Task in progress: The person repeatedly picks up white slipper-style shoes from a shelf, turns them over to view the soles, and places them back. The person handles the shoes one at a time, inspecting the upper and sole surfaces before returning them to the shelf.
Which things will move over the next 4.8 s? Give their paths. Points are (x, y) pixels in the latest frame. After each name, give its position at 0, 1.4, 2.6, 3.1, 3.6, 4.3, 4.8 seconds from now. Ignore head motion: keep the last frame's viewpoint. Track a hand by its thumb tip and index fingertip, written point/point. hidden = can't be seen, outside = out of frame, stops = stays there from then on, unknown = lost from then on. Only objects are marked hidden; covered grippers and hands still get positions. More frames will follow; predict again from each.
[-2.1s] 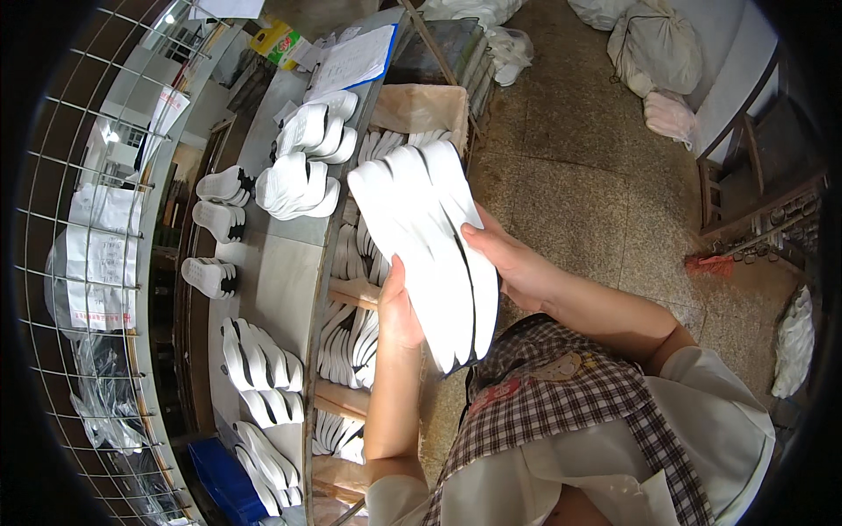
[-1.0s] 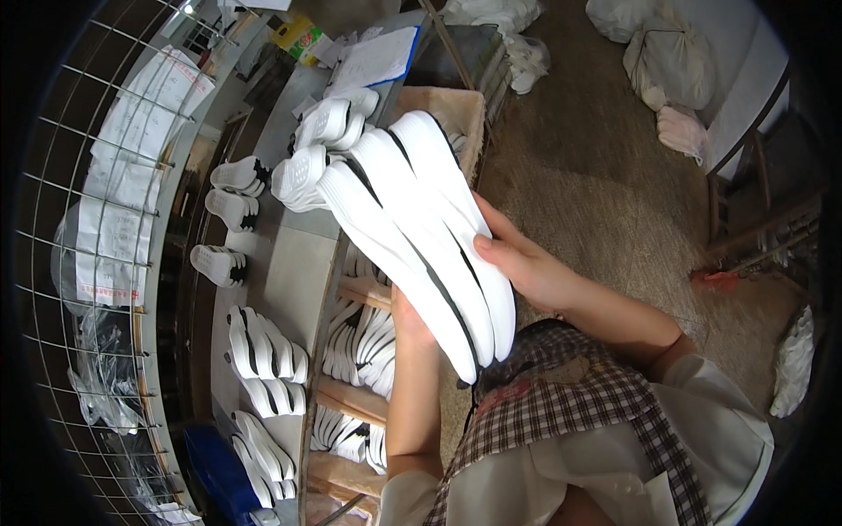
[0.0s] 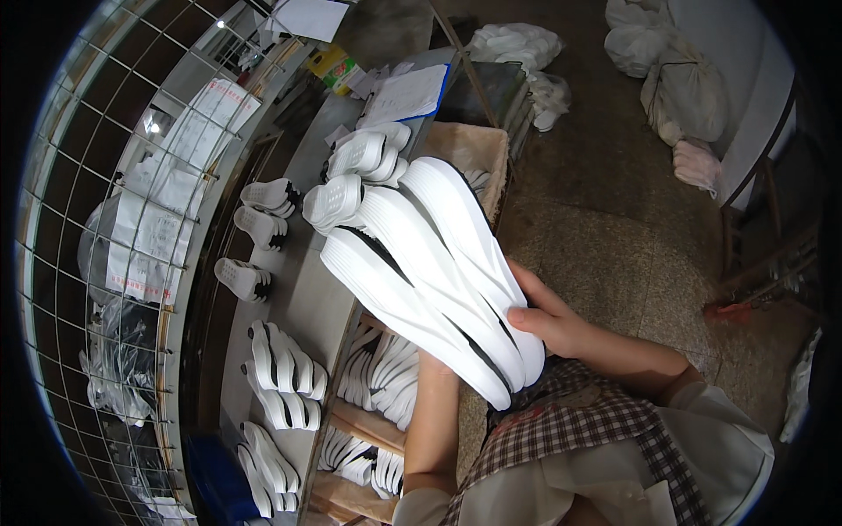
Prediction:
stack of three white shoe soles with black tread: (438, 279) (440, 275) (444, 295) (432, 285) (425, 291) (417, 299) (421, 303)
right hand: (507, 315)/(487, 257) (507, 316)/(488, 265) (494, 262)/(464, 239) (493, 266)/(465, 254) (508, 304)/(468, 267) (508, 329)/(468, 280) (521, 338)/(470, 278)

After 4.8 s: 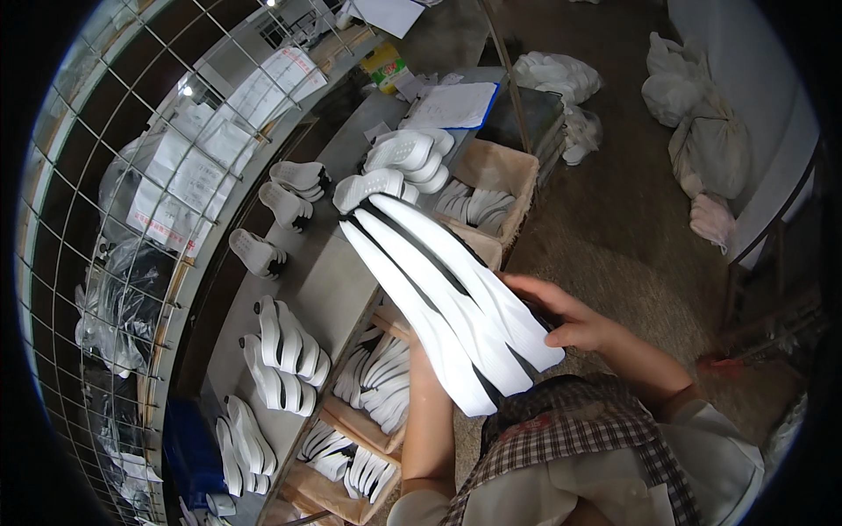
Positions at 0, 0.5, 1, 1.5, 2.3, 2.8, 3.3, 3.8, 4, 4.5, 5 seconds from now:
stack of three white shoe soles with black tread: (457, 300) (458, 311) (443, 310) (442, 291) (432, 313) (434, 307) (418, 307) (493, 295) (480, 309) (489, 314) (505, 316)
right hand: (547, 346)/(505, 284) (548, 356)/(513, 304) (532, 338)/(491, 301) (496, 377)/(492, 300) (623, 281)/(570, 255) (581, 296)/(535, 281) (603, 282)/(548, 281) (557, 326)/(522, 286) (509, 317)/(504, 281) (506, 288)/(475, 304) (517, 285)/(483, 302)

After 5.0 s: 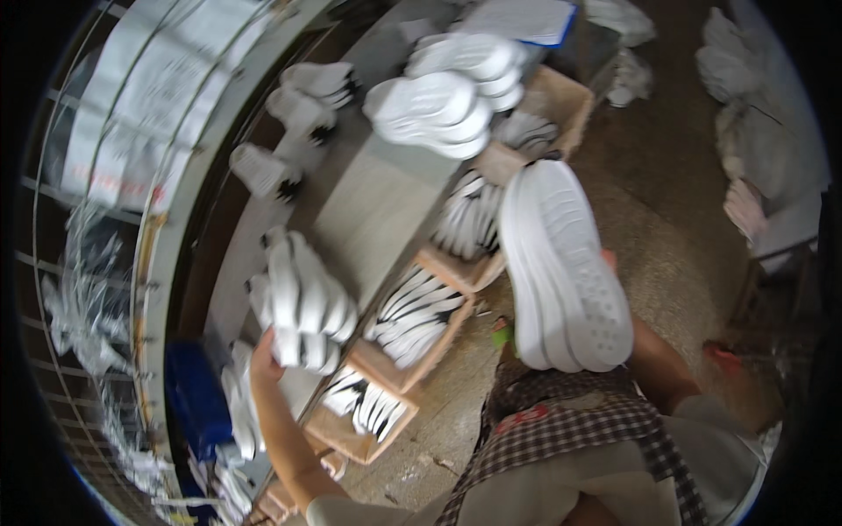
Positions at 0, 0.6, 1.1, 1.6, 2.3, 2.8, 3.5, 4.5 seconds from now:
stack of three white shoe soles with black tread: (563, 270) (563, 273) (583, 273) (559, 327) (476, 225) (482, 239) stops
pair of stacked white shoe soles: (295, 345) (285, 331) (327, 432) (528, 306) (465, 213) (461, 228) (506, 171) hidden
left hand: (271, 327)/(282, 322) (267, 324)/(280, 316) (322, 445)/(322, 413) (525, 315)/(511, 290) (463, 221)/(446, 205) (465, 237)/(449, 217) (392, 223)/(378, 194) (246, 213)/(262, 210)
right hand: (594, 244)/(550, 254) (583, 252)/(552, 253) (596, 258)/(564, 254) (579, 324)/(559, 321) (464, 244)/(470, 235) (481, 320)/(480, 318) (559, 329)/(554, 326) (508, 290)/(501, 278)

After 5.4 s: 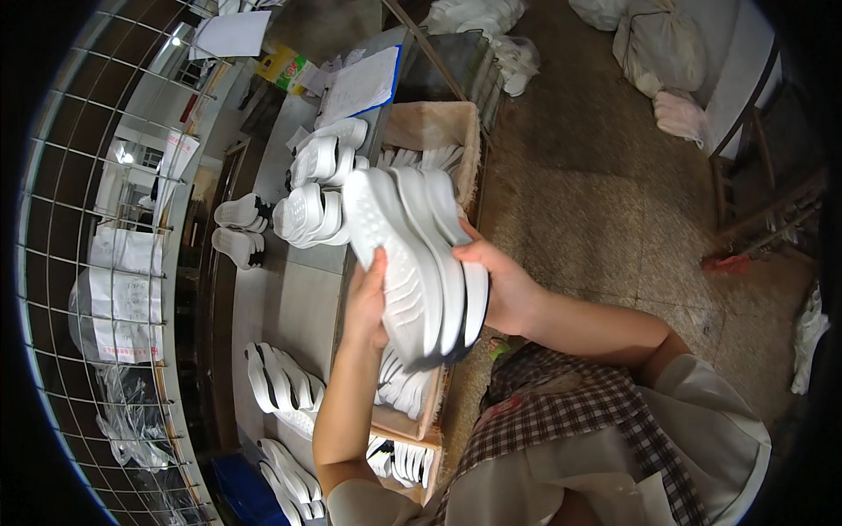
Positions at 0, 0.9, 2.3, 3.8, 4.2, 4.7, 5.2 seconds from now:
stack of three white shoe soles with black tread: (418, 266) (429, 252) (400, 252) (439, 275) (437, 284) (426, 281) (422, 283)
left hand: (380, 252)/(397, 245) (385, 248)/(432, 235) unknown
right hand: (459, 253)/(433, 229) (470, 242)/(455, 212) (493, 314)/(454, 240) (485, 289)/(461, 242) (489, 256)/(452, 235) (490, 268)/(459, 257) (487, 305)/(467, 270)

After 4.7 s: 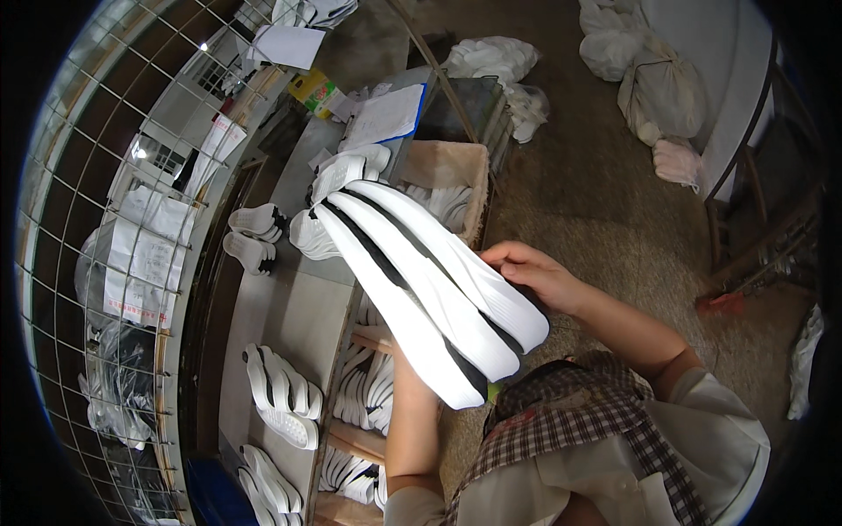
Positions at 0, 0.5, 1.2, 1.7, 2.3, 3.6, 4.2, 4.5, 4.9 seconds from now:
stack of three white shoe soles with black tread: (438, 289) (435, 289) (432, 297) (432, 302) (423, 306) (429, 312) (428, 296) (410, 316) (423, 305)
left hand: (433, 300)/(441, 276) (430, 295)/(440, 271) (425, 293)/(436, 271) (433, 286)/(444, 269) (409, 280)/(426, 260) (425, 293)/(450, 287) (421, 291)/(444, 275) (383, 312)/(419, 277) (397, 288)/(428, 261)
right hand: (500, 269)/(473, 261) (497, 301)/(480, 272) (507, 325)/(491, 286) (512, 324)/(501, 290) (507, 328)/(495, 295) (505, 290)/(459, 286) (467, 360)/(456, 285) (570, 242)/(515, 238) (524, 271)/(494, 247)

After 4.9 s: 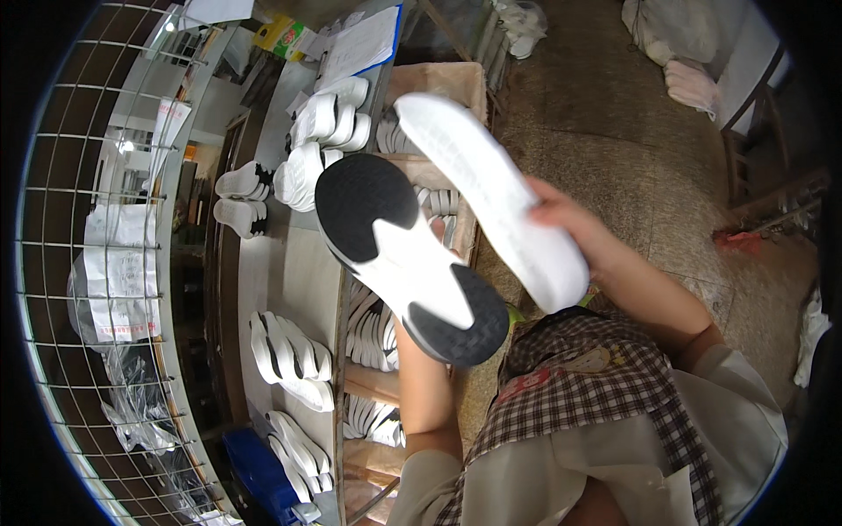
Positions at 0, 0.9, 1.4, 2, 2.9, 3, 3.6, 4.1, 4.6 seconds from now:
stack of three white shoe soles with black tread: (412, 263) (378, 294) (437, 275) (416, 277) (429, 277) (449, 270) (525, 286) (550, 329) (385, 218)
pair of stacked white shoe soles: (276, 347) (276, 347) (276, 347) (273, 348) (370, 302) (408, 295) (508, 304) (532, 348) (400, 223)
left hand: (381, 245)/(414, 208) (355, 264)/(373, 237) (413, 276)/(391, 258) (303, 371)/(257, 366) (455, 398)/(377, 385) (472, 397)/(441, 366) (435, 305)/(392, 241) (470, 351)/(481, 334) (391, 250)/(371, 249)
right hand: (532, 216)/(494, 183) (537, 207)/(489, 218) (470, 254)/(451, 254) (428, 262)/(411, 267) (438, 262)/(423, 243) (455, 250)/(444, 247) (514, 268)/(509, 283) (544, 285)/(540, 288) (603, 336)/(607, 340)

